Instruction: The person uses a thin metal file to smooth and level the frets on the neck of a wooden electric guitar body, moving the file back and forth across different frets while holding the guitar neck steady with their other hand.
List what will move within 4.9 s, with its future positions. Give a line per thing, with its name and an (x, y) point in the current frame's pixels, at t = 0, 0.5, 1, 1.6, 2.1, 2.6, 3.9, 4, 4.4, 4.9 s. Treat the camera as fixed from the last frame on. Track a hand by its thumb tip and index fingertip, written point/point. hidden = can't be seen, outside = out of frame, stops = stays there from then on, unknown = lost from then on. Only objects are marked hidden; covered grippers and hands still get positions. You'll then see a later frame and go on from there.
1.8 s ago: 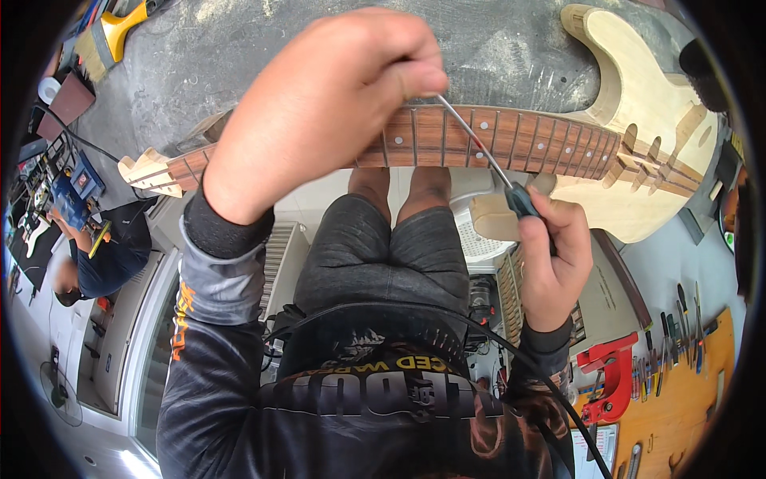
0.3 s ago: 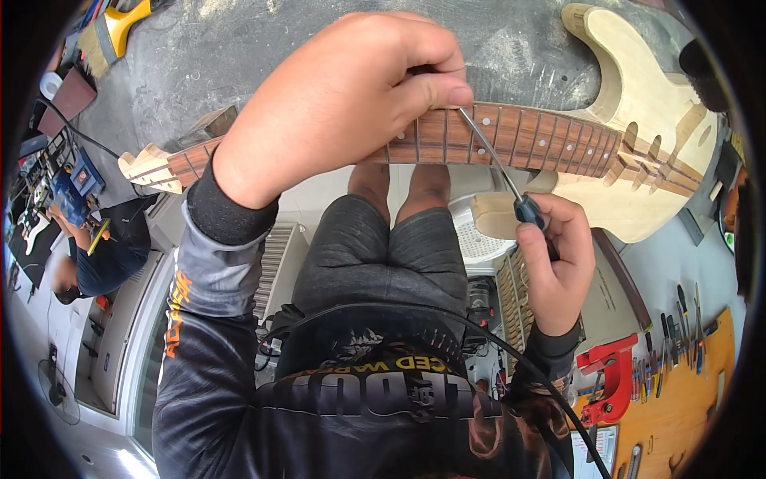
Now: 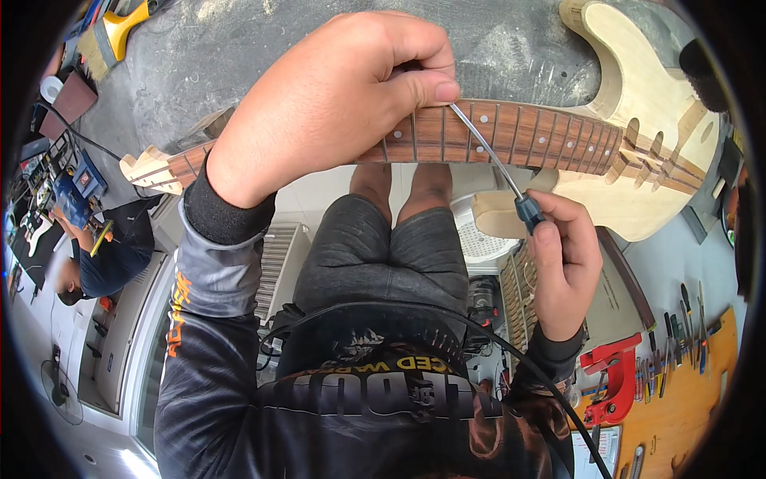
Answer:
thin metal file with dark teal handle: (503, 171) (494, 152) (485, 142) (468, 158) (337, 174) (414, 164) (443, 144) (430, 151) (409, 158) (407, 168)
left hand: (455, 92)/(435, 84) (431, 66)/(408, 59) (429, 64)/(408, 62) (362, 68)/(347, 67) (353, 197)/(382, 194) (415, 198)/(396, 171) (405, 206)/(419, 163) (398, 212)/(406, 167) (384, 213)/(389, 166) (384, 226)/(389, 184)
right hand: (531, 229)/(538, 202) (526, 207)/(532, 182) (523, 205)/(528, 176) (495, 215)/(515, 175) (480, 199)/(478, 180) (458, 80)/(464, 80) (500, 68)/(505, 73) (491, 71)/(497, 77) (467, 81)/(474, 81) (462, 85)/(469, 88)

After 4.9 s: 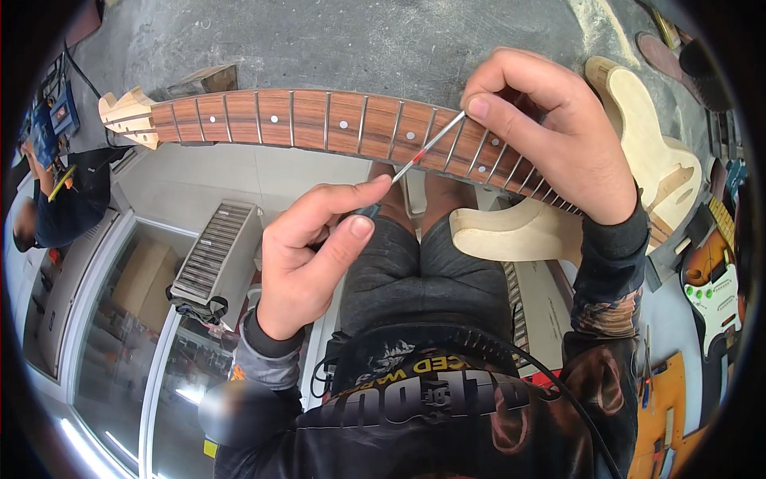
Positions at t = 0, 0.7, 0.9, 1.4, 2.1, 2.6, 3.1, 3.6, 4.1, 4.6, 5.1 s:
thin metal file with dark teal handle: (403, 170) (420, 155) (445, 146) (439, 146) (402, 171) (417, 164) (443, 168) (404, 165) (422, 181) (424, 173) (423, 165)
left hand: (367, 224)/(381, 182) (381, 211)/(400, 167) (386, 201)/(410, 158) (380, 203)/(418, 162) (363, 228)/(370, 188) (373, 211)/(389, 172) (390, 217)/(414, 179) (367, 217)/(378, 173) (373, 216)/(408, 193) (383, 231)/(391, 187) (384, 228)/(389, 183)
right hand: (479, 104)/(483, 108) (492, 96)/(490, 95) (514, 90)/(512, 91) (511, 90)/(508, 92) (483, 106)/(478, 102) (506, 99)/(502, 102) (527, 110)/(525, 113) (487, 101)/(488, 102) (505, 105)/(499, 99) (508, 116)/(499, 114) (514, 102)/(507, 104)

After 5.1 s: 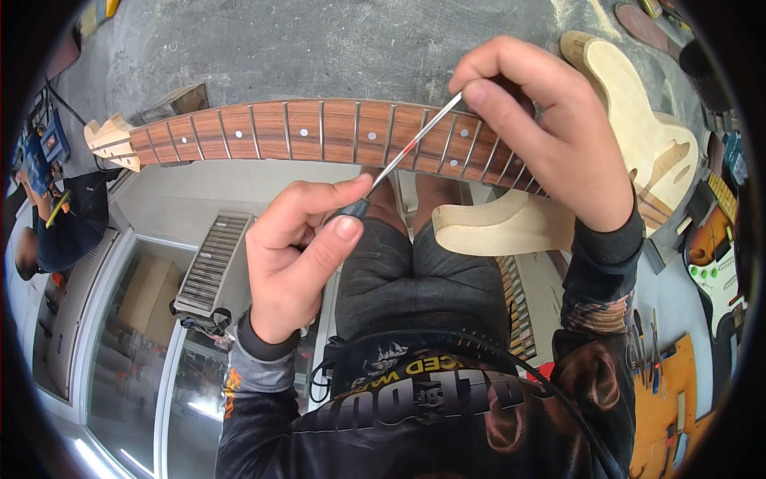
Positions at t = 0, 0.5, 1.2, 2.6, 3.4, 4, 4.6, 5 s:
thin metal file with dark teal handle: (391, 165) (417, 170) (393, 170) (391, 175) (410, 166) (408, 161) (436, 154) (529, 180)
left hand: (359, 232)/(360, 186) (384, 224)/(394, 186) (366, 225)/(373, 184) (333, 213)/(371, 185) (362, 216)/(379, 179) (364, 220)/(374, 178) (386, 218)/(403, 168) (493, 248)/(514, 208)
right hand: (482, 88)/(476, 92) (505, 94)/(499, 95) (484, 91)/(479, 90) (479, 86)/(469, 80) (498, 90)/(489, 89) (497, 88)/(491, 86) (541, 103)/(533, 88) (493, 252)/(487, 215)

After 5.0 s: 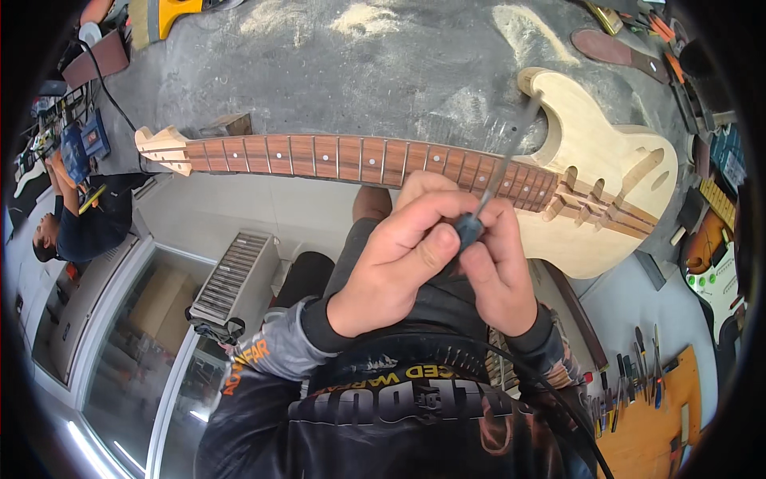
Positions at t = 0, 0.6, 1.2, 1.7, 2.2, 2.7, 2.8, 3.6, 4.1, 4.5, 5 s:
thin metal file with dark teal handle: (488, 192) (476, 192) (473, 197) (465, 180) (471, 195) (471, 203) (468, 197) (443, 168) (462, 191) (465, 199) (453, 171)
left hand: (454, 236)/(476, 212) (437, 112)/(443, 104) (438, 137)/(435, 131) (390, 68)/(393, 62) (388, 52)/(395, 50) (379, 42)/(383, 45) (379, 45)/(387, 45) (374, 45)/(385, 45) unknown
right hand: (464, 248)/(462, 221) (490, 235)/(491, 226) (496, 245)/(496, 217) (485, 228)/(484, 196) (484, 238)/(485, 205) (485, 248)/(483, 221) (481, 241)/(480, 213) (462, 223)/(459, 183) (471, 237)/(477, 203) (476, 247)/(476, 219) (467, 222)/(469, 182)

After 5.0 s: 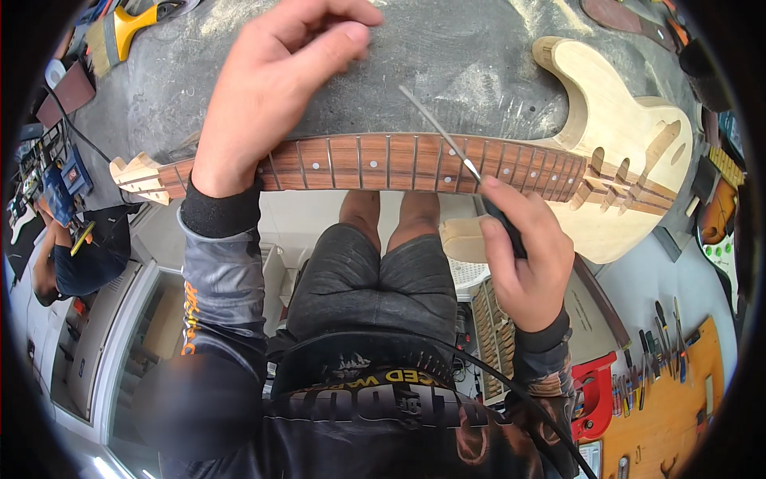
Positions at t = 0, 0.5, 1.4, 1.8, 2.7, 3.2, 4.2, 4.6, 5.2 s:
thin metal file with dark teal handle: (467, 163) (495, 188) (487, 180) (474, 175) (449, 161) (422, 209) (429, 197) (433, 174) (418, 186)
left hand: (366, 32)/(380, 25) (441, 115)/(435, 109) (410, 27)/(416, 24) (419, 23)/(421, 17) (324, 62)/(339, 36) (422, 262)/(444, 214) (413, 253)/(411, 207) (396, 228)/(410, 190) (390, 238)/(398, 193)
right hand: (488, 221)/(488, 176) (509, 239)/(521, 192) (497, 237)/(499, 197) (489, 230)/(489, 188) (479, 216)/(467, 175) (438, 266)/(432, 239) (487, 127)/(487, 118) (499, 143)/(493, 131) (491, 191)/(466, 151)

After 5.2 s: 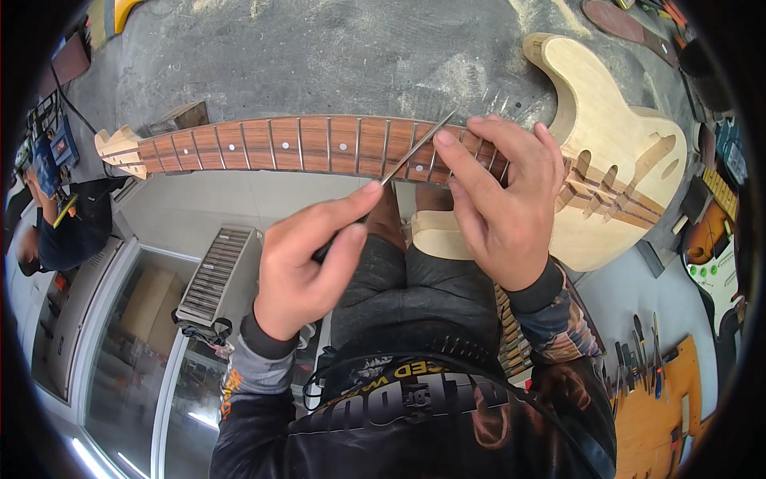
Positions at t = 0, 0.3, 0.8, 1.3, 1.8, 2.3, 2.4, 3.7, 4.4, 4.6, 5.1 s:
thin metal file with dark teal handle: (390, 174) (380, 158) (407, 164) (387, 183) (390, 171) (409, 160) (392, 186) (491, 183) (481, 177) (481, 183) (486, 196)
left hand: (358, 225)/(369, 179) (349, 213)/(361, 171) (363, 213)/(381, 171) (348, 239)/(359, 197) (357, 227)/(364, 183) (380, 214)/(394, 174) (358, 240)/(365, 198) (436, 99)/(433, 95) (431, 110)/(436, 104) (431, 112)/(435, 105) (439, 98)/(446, 85)
right hand: (468, 186)/(443, 141) (468, 185)/(442, 140) (468, 183)/(444, 138) (469, 183)/(444, 138) (473, 183)/(447, 141) (473, 184)/(448, 141) (473, 183)/(448, 140) (503, 243)/(515, 232) (491, 242)/(517, 213) (494, 243)/(511, 208) (509, 248)/(505, 215)

